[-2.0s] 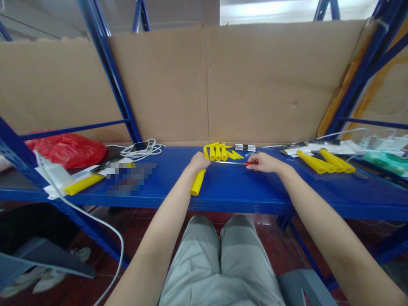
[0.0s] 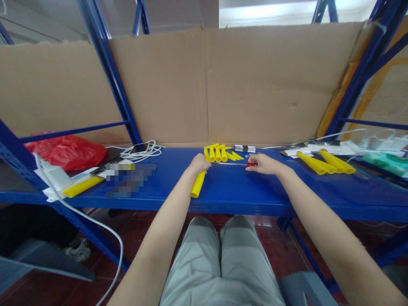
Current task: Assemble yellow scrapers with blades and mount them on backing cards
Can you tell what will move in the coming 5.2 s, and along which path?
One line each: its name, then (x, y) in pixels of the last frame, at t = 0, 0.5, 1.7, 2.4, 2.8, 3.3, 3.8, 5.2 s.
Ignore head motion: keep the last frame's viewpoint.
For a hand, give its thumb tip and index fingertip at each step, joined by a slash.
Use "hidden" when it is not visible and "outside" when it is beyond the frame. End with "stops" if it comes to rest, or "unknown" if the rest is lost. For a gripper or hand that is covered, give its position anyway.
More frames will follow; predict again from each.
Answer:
yellow plastic scraper: (200, 179) (200, 180) (202, 179) (208, 173) (208, 175) (209, 177) (209, 176) (210, 167)
left hand: (209, 166)/(210, 166) (209, 167)/(210, 165) (211, 165)/(211, 166) (214, 158)/(209, 148) (215, 160)/(209, 148) (217, 161)/(212, 150) (222, 165)/(218, 152) (219, 165)/(226, 161)
right hand: (247, 168)/(250, 167) (245, 167)/(249, 170) (249, 167)/(249, 169) (252, 167)/(250, 165) (258, 151)/(253, 148) (253, 160)/(246, 157) (251, 159)/(248, 161) (230, 161)/(231, 162)

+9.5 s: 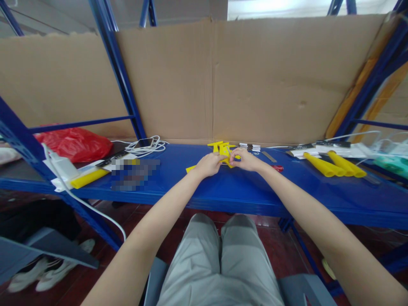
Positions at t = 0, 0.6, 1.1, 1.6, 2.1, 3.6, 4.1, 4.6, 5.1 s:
right hand: (230, 162)/(231, 163) (231, 160)/(231, 163) (232, 160)/(232, 162) (231, 161)/(232, 163) (230, 161)/(232, 164) (233, 165)/(233, 166) (233, 165)/(234, 165) (233, 159)/(232, 147) (232, 158)/(230, 155)

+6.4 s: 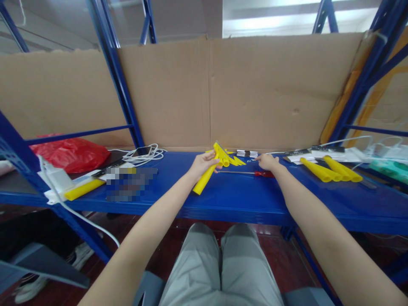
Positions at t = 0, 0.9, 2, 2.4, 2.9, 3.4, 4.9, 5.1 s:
yellow plastic scraper: (207, 175) (211, 181) (213, 185) (213, 185) (213, 185) (212, 185) (202, 175) (203, 176)
left hand: (220, 161)/(219, 149) (225, 172)/(226, 162) (229, 176)/(228, 173) (229, 176)/(228, 173) (230, 176)/(229, 173) (229, 176)/(228, 174) (212, 159)/(210, 154) (209, 161)/(209, 156)
right hand: (259, 162)/(252, 160) (259, 163)/(257, 163) (229, 165)/(230, 165) (228, 166)/(230, 167) (228, 167)/(229, 168) (227, 166)/(229, 167) (255, 171)/(262, 172) (252, 173)/(257, 174)

